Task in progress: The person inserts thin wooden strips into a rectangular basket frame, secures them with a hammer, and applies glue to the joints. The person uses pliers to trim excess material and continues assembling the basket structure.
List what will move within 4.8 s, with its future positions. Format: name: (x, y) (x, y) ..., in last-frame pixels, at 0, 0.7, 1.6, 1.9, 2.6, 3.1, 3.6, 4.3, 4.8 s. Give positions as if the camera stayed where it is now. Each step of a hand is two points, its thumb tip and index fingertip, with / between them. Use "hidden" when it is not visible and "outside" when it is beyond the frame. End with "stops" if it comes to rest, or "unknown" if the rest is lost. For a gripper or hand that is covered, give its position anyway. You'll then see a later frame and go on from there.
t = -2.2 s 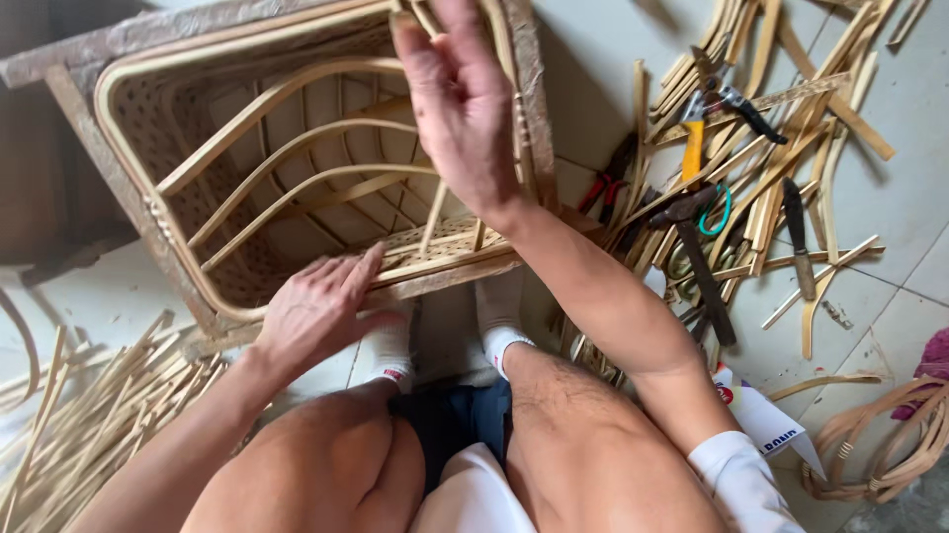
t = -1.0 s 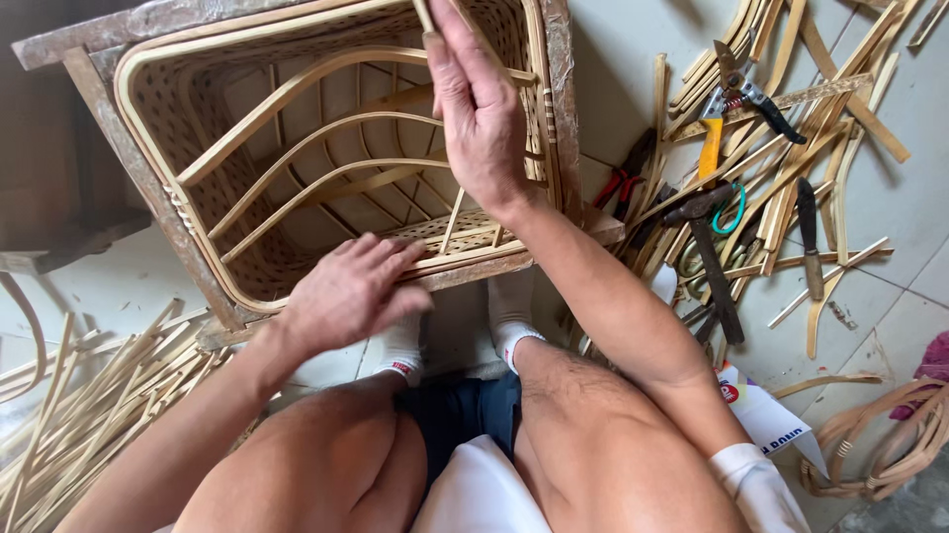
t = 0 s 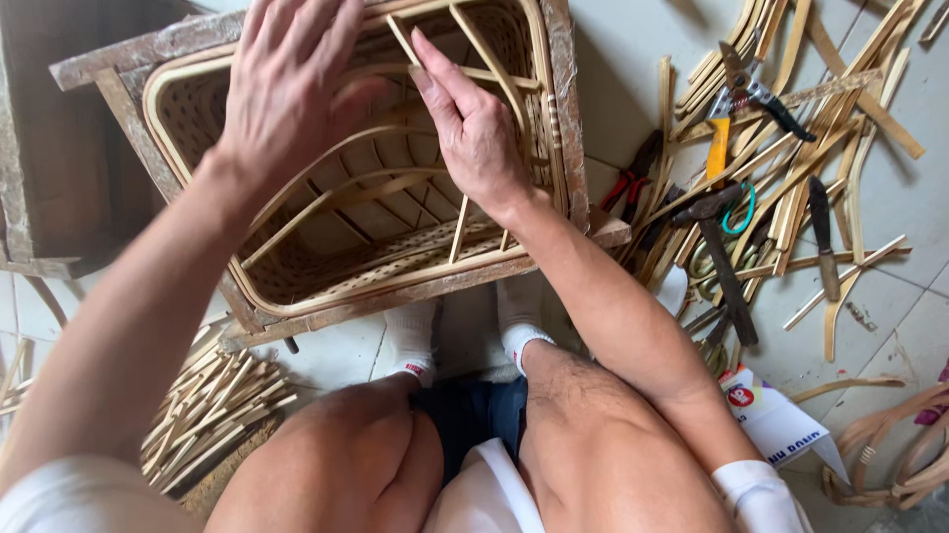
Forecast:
hammer with dark handle: (722, 261) (722, 261) (626, 303) (571, 301) (496, 304) (472, 208) outside outside (704, 164)
thin bent wooden strip: (463, 145) (457, 127) stops
left hand: (381, 95)/(365, 28) (328, 102)/(351, 57) (399, 303)/(422, 269) (391, 307)/(423, 271) (343, 305)/(349, 277) (343, 259)/(325, 218) (396, 8)/outside (374, 23)/outside (333, 37)/outside
right hand: (423, 91)/(418, 44) (495, 158)/(504, 106) (646, 317)/(645, 292) (578, 315)/(576, 271) (521, 314)/(506, 265) (487, 227)/(466, 178) (464, 4)/outside outside (689, 181)/(699, 155)

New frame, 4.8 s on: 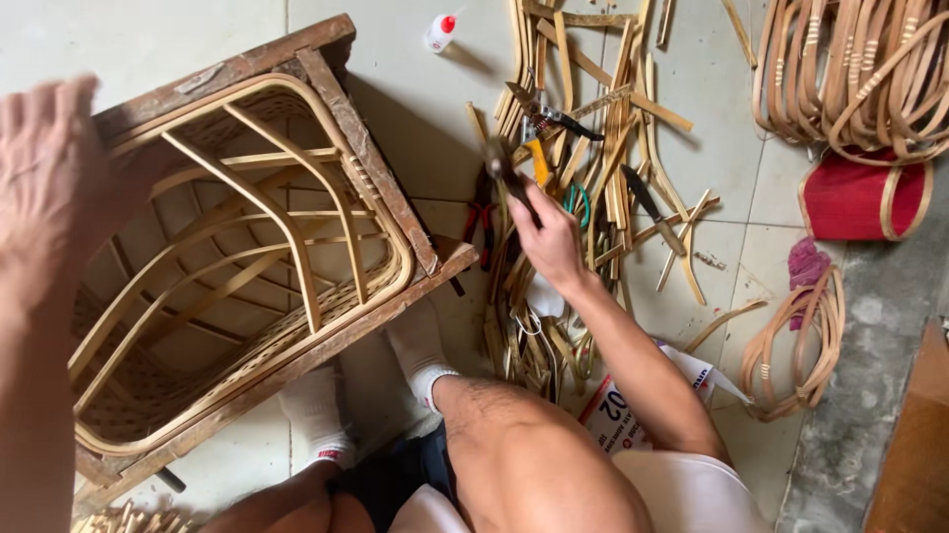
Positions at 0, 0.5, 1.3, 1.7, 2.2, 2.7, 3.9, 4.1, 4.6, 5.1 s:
hammer with dark handle: (516, 187) (569, 238) stops
thin bent wooden strip: hidden hidden (471, 151) (250, 235) (264, 234) (281, 238) (272, 224) stops
thin bent wooden strip: hidden hidden hidden hidden hidden hidden (541, 43) (545, 45) (548, 65) (607, 66)
left hand: (149, 169)/(88, 129) (269, 407)/(244, 359) (297, 386)/(268, 342) (307, 376)/(289, 332) (247, 324)/(221, 292) (153, 183)/(171, 143) (291, 392)/(297, 358) (298, 383)/(294, 354) (300, 376)/(288, 348) (302, 371)/(287, 340)
right hand: (512, 203)/(513, 180) (560, 183)/(564, 195) (473, 44)/(457, 32) (190, 172)/(171, 127) (210, 185)/(187, 144) (211, 190)/(190, 162) (529, 108)/(512, 104) (531, 112)/(527, 113) (534, 124)/(527, 123) (630, 26)/(623, 12)

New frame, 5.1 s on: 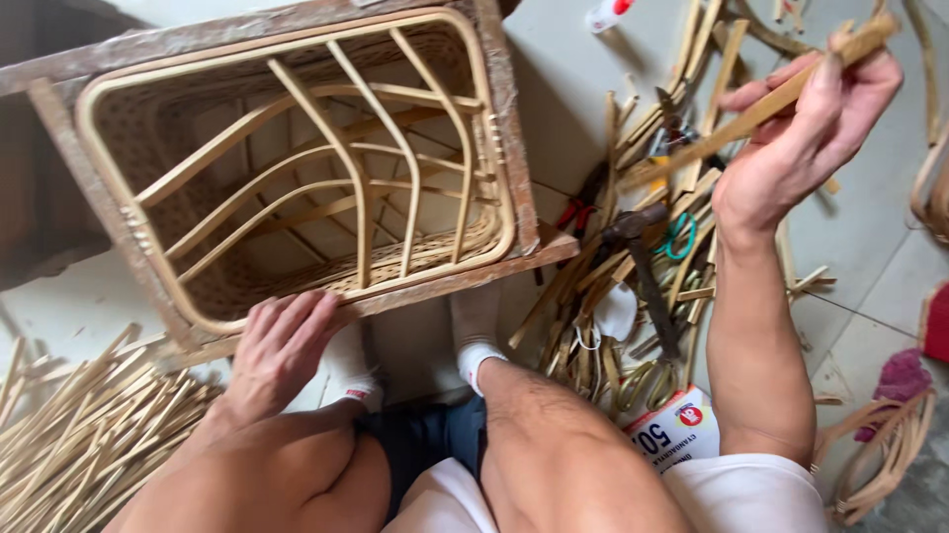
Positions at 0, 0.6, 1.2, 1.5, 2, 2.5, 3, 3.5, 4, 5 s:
thin bent wooden strip: (764, 111) (218, 196) (236, 199) (282, 200) (342, 232) (256, 214) stops
thin bent wooden strip: hidden hidden hidden hidden hidden hidden (690, 65) (219, 188) (230, 197) (272, 209)
left hand: (333, 325)/(331, 293) (275, 351)/(243, 310) (200, 212)/(159, 167) (188, 96)/(195, 55) (179, 94)/(230, 61) (278, 376)/(259, 327) (276, 343)/(267, 305) (276, 342)/(253, 304) (143, 259)/(110, 230) (117, 114)/(151, 80)
right hand: (818, 77)/(813, 58) (197, 105)/(182, 52) (217, 120)/(203, 65) (246, 123)/(236, 76) (245, 131)/(232, 97) (646, 29)/(664, 30) (671, 3)/outside (154, 124)/(134, 65) (162, 135)/(139, 74) (175, 144)/(160, 92)

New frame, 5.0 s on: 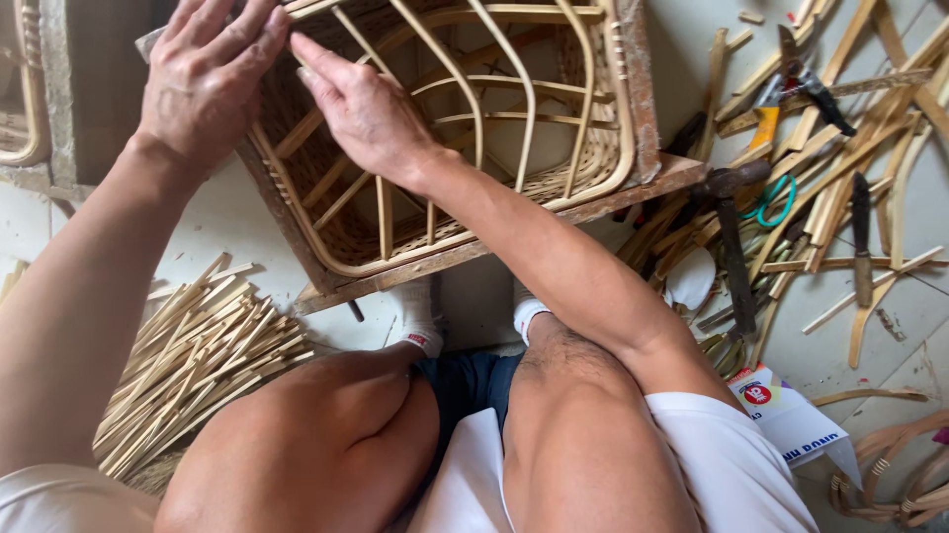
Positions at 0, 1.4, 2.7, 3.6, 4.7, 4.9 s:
hammer with dark handle: (733, 240) (501, 265) (486, 276) (692, 170) outside outside
thin bent wooden strip: (377, 155) (376, 123) stops
left hand: (253, 50)/(285, 16) (407, 323)/(412, 243) (369, 286)/(396, 253) (309, 228)/(281, 185) outside outside
right hand: (298, 83)/(290, 31) (513, 286)/(493, 238) (497, 297)/(479, 247) (683, 191)/(684, 165) outside outside

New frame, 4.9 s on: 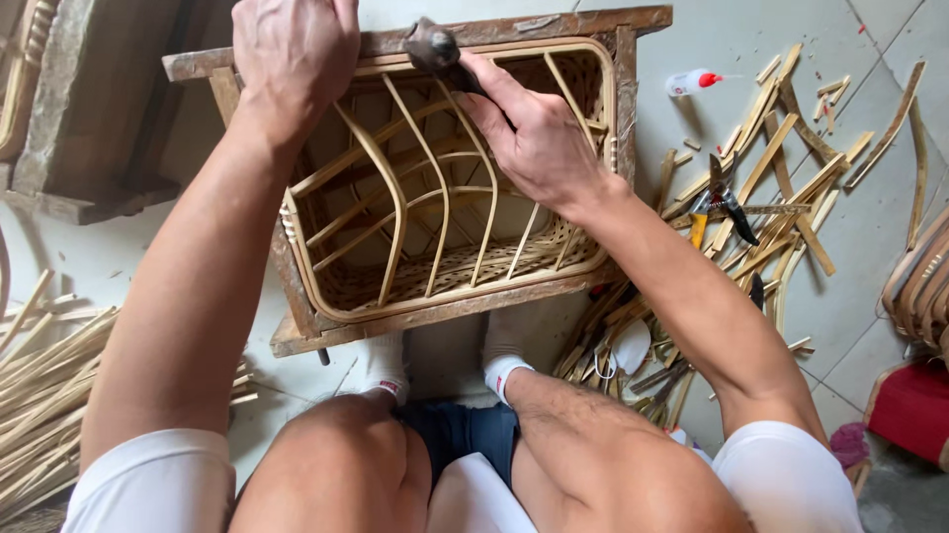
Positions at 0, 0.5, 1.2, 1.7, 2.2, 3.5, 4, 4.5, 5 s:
hammer with dark handle: (463, 74) (439, 78) (364, 58) (243, 121) (228, 139) (339, 346) (393, 240) (720, 104) (618, 46)
left hand: outside/(328, 37) outside/(324, 32) (265, 226)/(184, 176) (318, 289)/(260, 249) (316, 288)/(255, 243) (240, 296)/(254, 270) (394, 312)/(336, 271) (432, 332)/(427, 302) (433, 328)/(422, 295)
right hand: (472, 101)/(467, 42) (454, 104)/(437, 51) (378, 83)/(362, 48) (258, 149)/(242, 95) (254, 162)/(233, 109) (352, 365)/(328, 307) (410, 269)/(399, 210) (721, 128)/(716, 91) (633, 65)/(620, 29)

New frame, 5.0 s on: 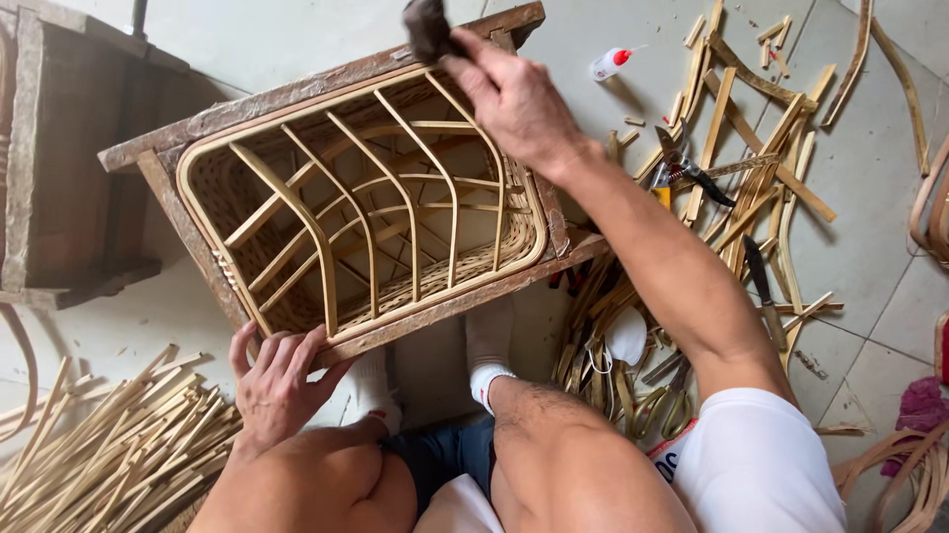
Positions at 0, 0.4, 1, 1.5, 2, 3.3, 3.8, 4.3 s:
hammer with dark handle: (448, 47) (509, 45) (600, 307) (452, 335) (206, 380) (91, 145) (515, 94) (519, 108)
woven basket in wooden mold: (363, 200) (363, 200) (363, 200) (363, 200) (363, 200) (359, 191) (351, 192) (346, 158)
left hand: (344, 354)/(321, 324) (342, 358)/(319, 333) (328, 366)/(352, 330) (276, 362)/(267, 334) (145, 339)/(186, 311) (170, 194)/(109, 172) (182, 194)/(127, 171) (170, 113)/(136, 95)
right hand: (463, 63)/(450, 30) (517, 62)/(509, 25) (590, 320)/(589, 289) (462, 358)/(446, 317) (232, 393)/(197, 344) (105, 162)/(94, 105) (504, 126)/(505, 75) (499, 139)/(495, 80)

